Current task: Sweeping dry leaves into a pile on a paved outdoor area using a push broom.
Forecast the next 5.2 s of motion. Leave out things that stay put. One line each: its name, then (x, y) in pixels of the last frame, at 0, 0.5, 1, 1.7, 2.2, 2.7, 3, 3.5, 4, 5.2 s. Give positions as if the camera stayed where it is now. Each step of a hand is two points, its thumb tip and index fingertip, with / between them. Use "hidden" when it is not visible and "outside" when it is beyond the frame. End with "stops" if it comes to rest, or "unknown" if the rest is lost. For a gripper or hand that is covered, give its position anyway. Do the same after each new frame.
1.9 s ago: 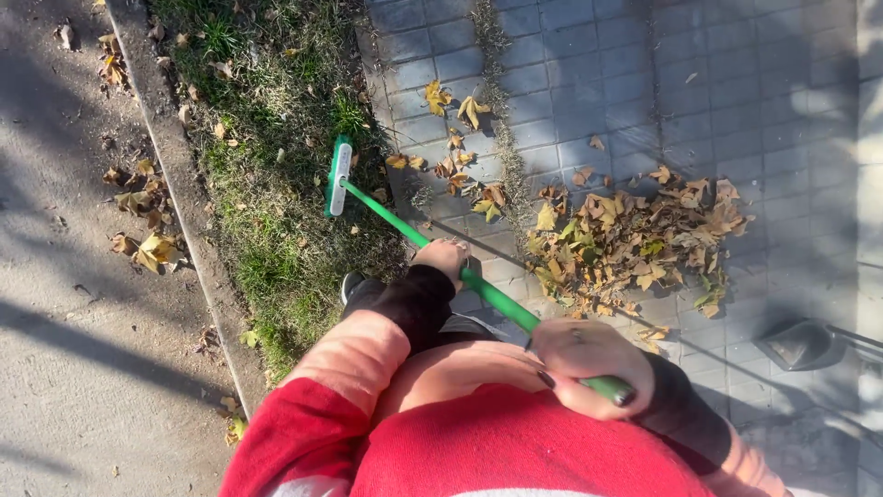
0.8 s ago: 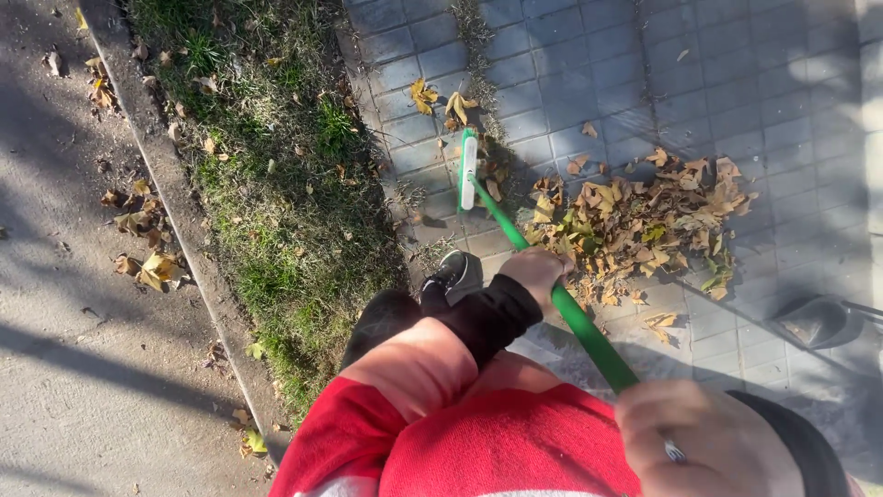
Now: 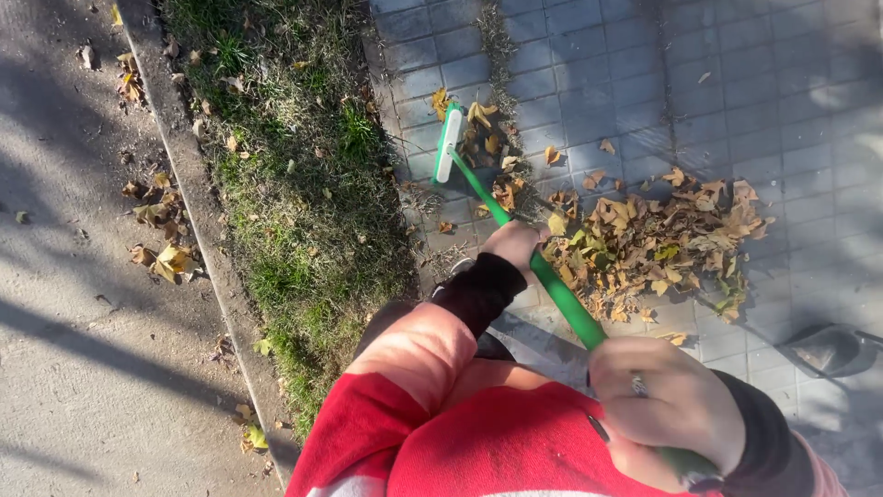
green push broom: (501, 217) (494, 203) (579, 262) (574, 276) (553, 252) (487, 201) (250, 124) (89, 77) outside outside
left hand: (533, 262)/(540, 249) (512, 243)/(522, 235) (575, 316)/(576, 308) (575, 335)/(581, 327) (578, 300)/(574, 297) (545, 248)/(548, 236) (370, 166)/(367, 145) (173, 106)/(167, 97) outside (104, 52)/(100, 33)
right hand: (619, 439)/(649, 438) (576, 357)/(581, 359) outside outside (644, 466)/(670, 465) (559, 401)/(588, 411) (308, 283)/(327, 275) outside outside outside

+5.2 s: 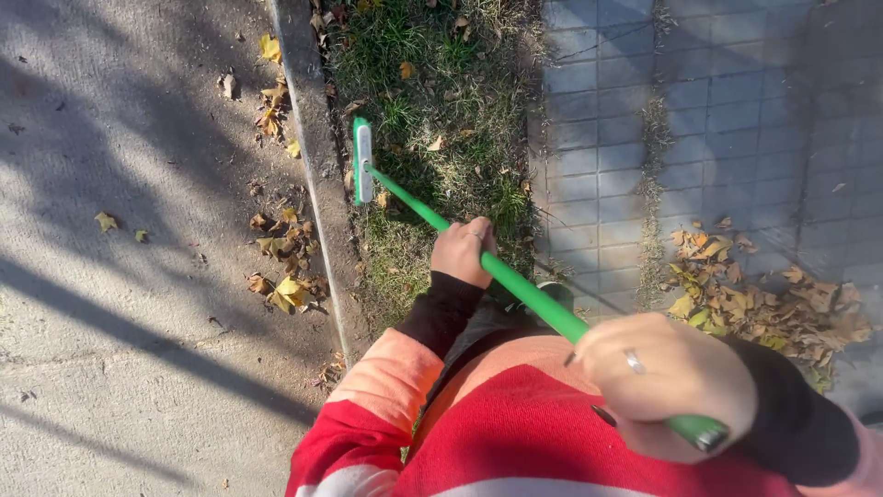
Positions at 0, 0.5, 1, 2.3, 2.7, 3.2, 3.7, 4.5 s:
green push broom: (440, 224) (462, 224) (442, 221) (610, 199) (515, 214) (604, 201) (632, 223) (711, 237)
left hand: (487, 244)/(487, 228) (503, 258)/(505, 223) (439, 222)/(436, 193) (615, 250)/(625, 230) (519, 254)/(533, 235) (593, 252)/(602, 240) (606, 265)/(622, 255) (672, 270)/(673, 263)
right hand: (612, 412)/(643, 408) (610, 400)/(636, 408) (530, 307)/(542, 308) outside (670, 380)/(685, 385) (770, 491)/outside (756, 459)/(794, 477) outside

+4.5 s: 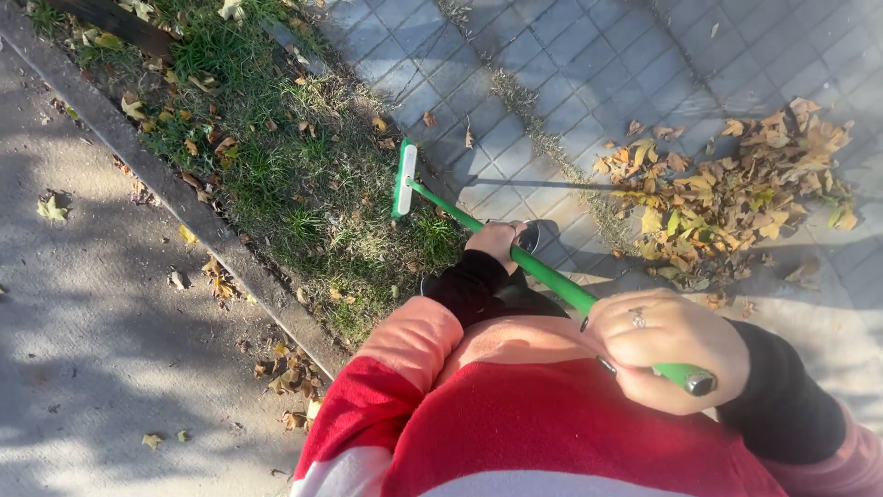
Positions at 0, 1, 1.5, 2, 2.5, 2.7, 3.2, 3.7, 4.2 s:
green push broom: (476, 226) (659, 102) (587, 152) (667, 126) (768, 126) (723, 94) (753, 113) (656, 118) (756, 116)
left hand: (519, 244)/(522, 235) (651, 165)/(655, 154) (585, 204)/(587, 204) (656, 197)/(654, 188) (733, 205)/(736, 205) (683, 177)/(686, 170) (703, 183)/(707, 177) (619, 186)/(620, 173) (721, 195)/(736, 180)
right hand: (620, 364)/(645, 365) outside (825, 227)/(860, 217) outside outside outside outside outside outside

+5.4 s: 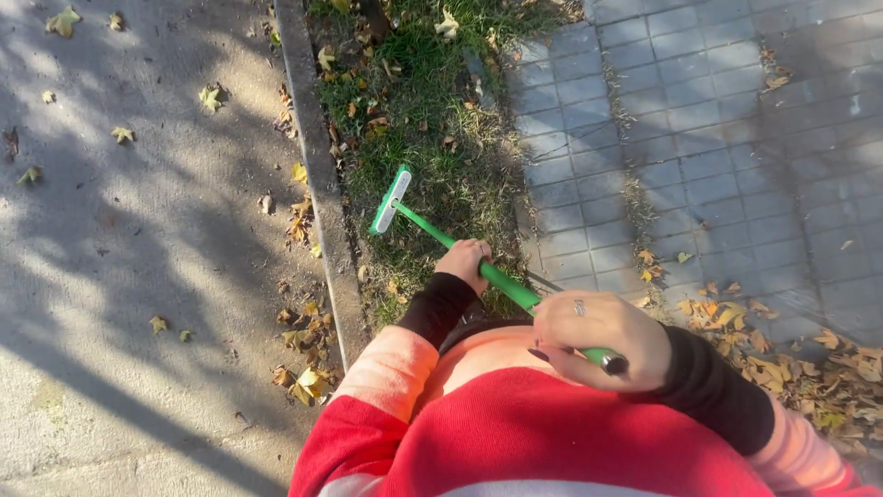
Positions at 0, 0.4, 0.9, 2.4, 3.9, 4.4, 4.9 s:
green push broom: (451, 244) (398, 240) (318, 176) outside (312, 45) outside (331, 16)
left hand: (484, 273)/(487, 266) (442, 275)/(442, 267) (397, 212)/(390, 206) (364, 57)/(358, 67) (333, 89)/(336, 79) (396, 75)/(395, 81) (367, 56)/(365, 56)
right hand: (553, 360)/(557, 356) (446, 325)/(454, 317) (360, 172)/(367, 164) outside (295, 24)/(298, 20) outside outside

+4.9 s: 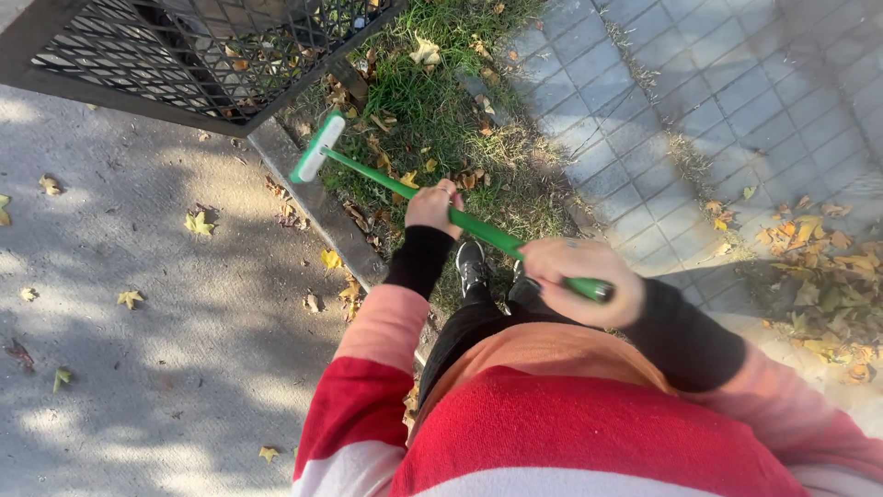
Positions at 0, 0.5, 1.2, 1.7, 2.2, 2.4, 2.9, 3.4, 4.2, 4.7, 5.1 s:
green push broom: (458, 220) (459, 206) (467, 173) (502, 208) (494, 239) (424, 268) (432, 265) (409, 272) (435, 262) (458, 279) (485, 235)
left hand: (460, 202)/(455, 202) (503, 220)/(496, 230) (502, 193)/(499, 201) (541, 235)/(536, 240) (563, 262)/(554, 264) (486, 261)/(480, 270) (483, 265)/(483, 266) (467, 263)/(467, 267) (496, 263)/(496, 264) (462, 279)/(460, 273) (541, 253)/(539, 253)
right hand: (546, 289)/(556, 291) (574, 303)/(583, 306) (589, 296)/(599, 298) (632, 324)/(640, 326) (793, 460)/(830, 443) (639, 405)/(665, 393) (562, 380)/(587, 375) (612, 376)/(640, 375) (647, 415)/(677, 413) (551, 338)/(570, 337) (719, 419)/(758, 420)

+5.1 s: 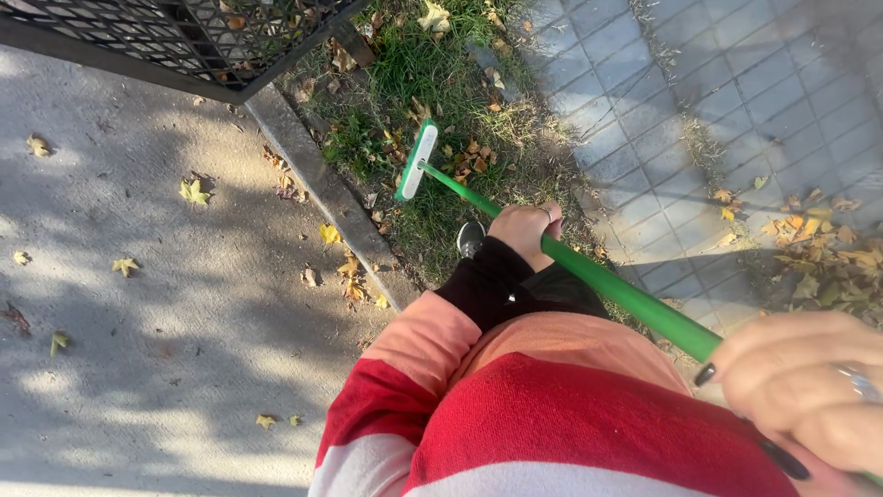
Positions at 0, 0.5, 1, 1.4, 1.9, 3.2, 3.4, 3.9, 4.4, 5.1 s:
green push broom: (497, 214) (496, 189) (588, 181) (500, 224) (593, 177) (639, 183) (603, 198) (734, 165) (643, 165) (729, 149)
left hand: (550, 235)/(548, 234) (522, 218)/(519, 219) (621, 218)/(623, 215) (487, 224)/(487, 222) (598, 208)/(604, 206) (631, 228)/(628, 228) (592, 240)/(592, 240) (727, 216)/(736, 205) (624, 210)/(627, 208) (694, 208)/(694, 204)
right hand: (746, 423)/(788, 427) (634, 336)/(659, 348) outside (602, 348)/(619, 351) (708, 422)/(750, 435) outside (871, 385)/outside outside outside outside

